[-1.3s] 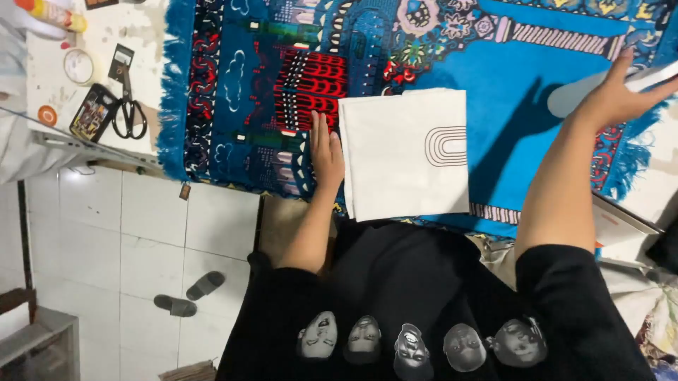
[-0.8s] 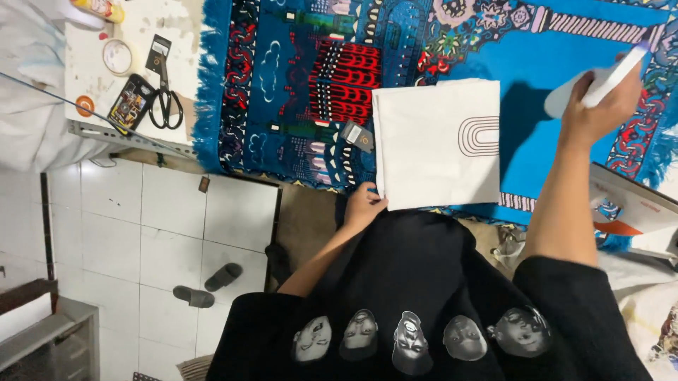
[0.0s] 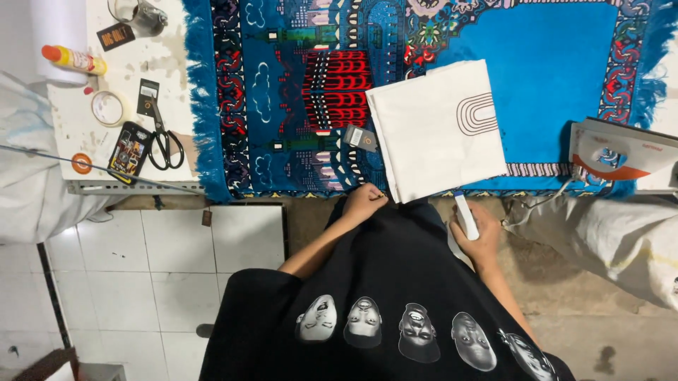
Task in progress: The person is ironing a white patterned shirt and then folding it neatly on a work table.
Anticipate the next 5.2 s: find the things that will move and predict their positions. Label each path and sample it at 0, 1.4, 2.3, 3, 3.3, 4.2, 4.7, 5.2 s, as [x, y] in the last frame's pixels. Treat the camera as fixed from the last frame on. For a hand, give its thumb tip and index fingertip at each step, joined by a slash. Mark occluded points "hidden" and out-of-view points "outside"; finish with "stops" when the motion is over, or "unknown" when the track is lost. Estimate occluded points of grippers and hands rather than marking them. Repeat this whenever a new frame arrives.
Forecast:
white spray bottle: [463, 228] [469, 231] [427, 194] [535, 132] [565, 64] stops
white iron with orange handle: [621, 153] [621, 153] [621, 153] [621, 153] [621, 153] [621, 157] [460, 189] [404, 131]
left hand: [386, 199]/[378, 195] [314, 169]/[308, 145] [315, 170]/[308, 145] [325, 167]/[320, 150] [392, 180]/[390, 190] [391, 198]/[384, 190] [377, 101]/[370, 100] [359, 87]/[364, 97]
right hand: [453, 221]/[457, 209] [469, 216]/[475, 217] [414, 184]/[422, 175] [535, 122]/[567, 106] [571, 48]/[618, 34] [606, 168]/[632, 162] [465, 200]/[473, 187] [408, 134]/[416, 127]

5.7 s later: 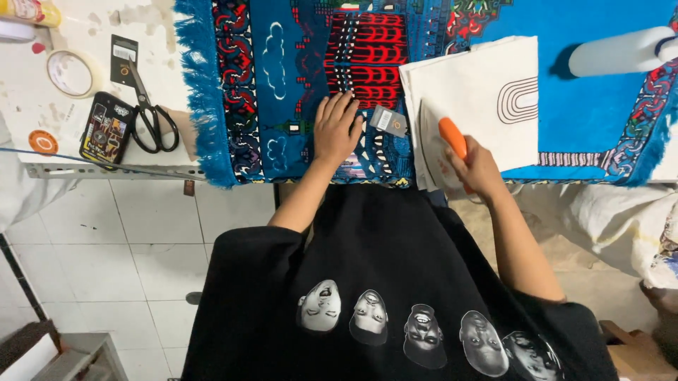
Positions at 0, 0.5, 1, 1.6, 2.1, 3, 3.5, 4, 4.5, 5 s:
white iron with orange handle: [447, 148] [435, 103] [453, 182] [467, 125] [452, 117] [502, 76] [433, 124] [485, 164] [504, 165] [448, 146]
left hand: [360, 114]/[358, 100] [350, 126]/[346, 98] stops
right hand: [445, 152]/[455, 143] [437, 99]/[449, 96] [454, 194]/[463, 184] [470, 134]/[482, 132] [449, 125]/[456, 116] [526, 55]/[524, 68] [427, 118]/[432, 119] [485, 163]/[489, 168] [515, 160]/[506, 166] [446, 146]/[454, 149]

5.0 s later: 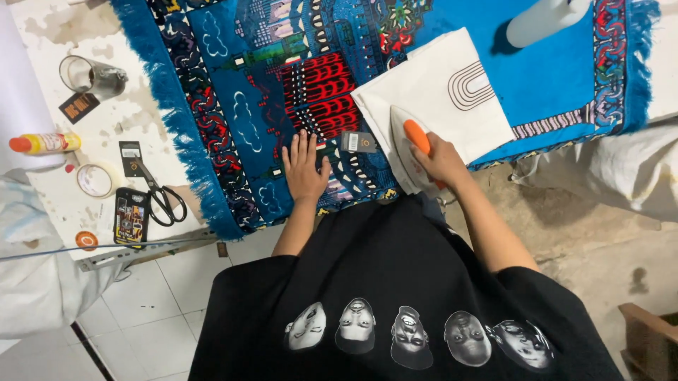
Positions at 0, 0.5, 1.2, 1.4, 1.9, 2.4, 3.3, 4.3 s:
white iron with orange handle: [413, 148] [394, 137] [490, 145] [453, 162] [454, 73] [391, 135] [503, 154] [462, 127]
left hand: [325, 157]/[315, 133] [325, 156]/[315, 133] [325, 155]/[314, 131] [325, 155]/[315, 132] [326, 156]/[313, 133] [325, 156]/[316, 132] [383, 168]/[377, 174] [411, 185]/[400, 184]
right hand: [410, 149]/[422, 149] [392, 133]/[402, 130] [504, 139]/[503, 147] [455, 170]/[462, 170] [462, 49]/[467, 62] [389, 136]/[397, 137] [491, 173]/[495, 152] [456, 128]/[463, 117]

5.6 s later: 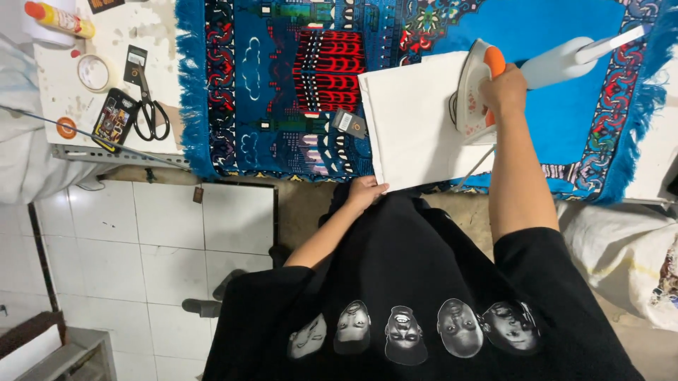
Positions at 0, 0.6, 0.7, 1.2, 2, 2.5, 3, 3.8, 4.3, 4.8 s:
folded white shirt with striped pattern: [426, 122] [427, 121] [427, 120] [428, 123] [429, 123] [429, 122] [430, 122] [425, 130] [402, 167] [417, 98]
white iron with orange handle: [479, 89] [450, 180] [439, 188] [489, 226] [604, 155] [612, 158] stops
left hand: [389, 185]/[388, 180] [392, 178]/[387, 178] [381, 163]/[387, 176] [397, 181]/[388, 180] [403, 177]/[393, 161] [405, 169]/[396, 164] [363, 119]/[351, 120] [363, 96]/[353, 74] [334, 176]/[338, 151] [381, 38]/outside
right hand: [492, 84]/[495, 76] [453, 199]/[452, 183] [443, 208]/[442, 192] [496, 242]/[493, 230] [586, 159]/[601, 156] [444, 203]/[457, 181] [408, 188]/[405, 180] [433, 198]/[421, 193] [480, 191]/[484, 187] [502, 80]/[524, 76]

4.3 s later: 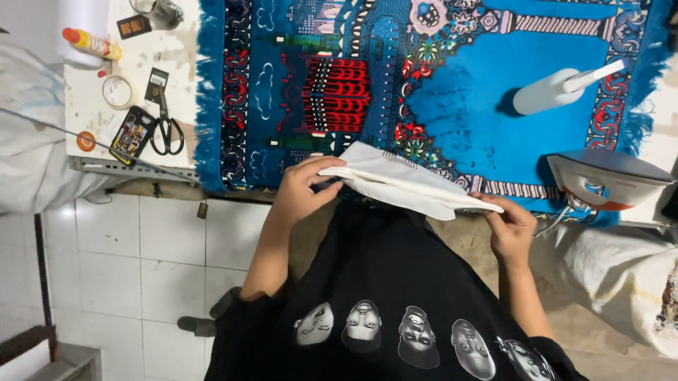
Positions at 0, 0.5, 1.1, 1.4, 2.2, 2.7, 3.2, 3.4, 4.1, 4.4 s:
folded white shirt with striped pattern: [405, 182] [418, 119] [420, 124] [426, 122] [427, 151] [419, 153] [417, 155] [419, 154] [429, 139] [429, 139]
left hand: [340, 188]/[345, 163] [385, 64]/[372, 30] [338, 144]/[311, 129] [373, 143]/[365, 130] [480, 87]/[484, 71] [491, 94]/[488, 90] [491, 92]/[494, 84] [490, 96]/[496, 88] [420, 127]/[417, 104] [361, 130]/[355, 118]
right hand: [479, 206]/[483, 202] [499, 105]/[519, 102] [437, 180]/[452, 183] [442, 179]/[449, 183] [473, 157]/[486, 156] [470, 128]/[487, 122] [468, 147]/[474, 148] [477, 185]/[479, 189] [451, 178]/[472, 160] [458, 202]/[482, 205]

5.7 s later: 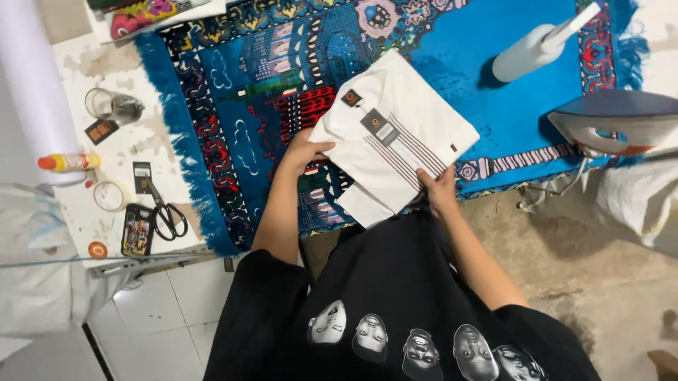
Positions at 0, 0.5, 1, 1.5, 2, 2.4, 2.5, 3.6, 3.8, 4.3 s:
folded white shirt with striped pattern: [392, 132] [405, 130] [406, 132] [404, 135] [404, 135] [408, 129] [407, 129] [403, 134] [405, 131] [398, 132]
white spray bottle: [532, 52] [532, 52] [532, 52] [532, 52] [532, 52] [529, 98] [517, 137] [429, 228] [446, 214] [415, 152]
left hand: [339, 143]/[328, 130] [363, 185]/[355, 189] [357, 172]/[351, 174] [376, 181]/[353, 165] [387, 209]/[378, 187] [370, 179]/[366, 173] [367, 174]/[365, 175] [353, 181]/[355, 176] stops
right hand: [418, 168]/[439, 151] [446, 137]/[471, 107] [433, 194]/[435, 166] [442, 203]/[439, 175] [507, 60]/[597, 37] [517, 91]/[530, 64] [500, 133]/[506, 108] [413, 228]/[420, 215] [432, 208]/[440, 203] [402, 157]/[407, 144]

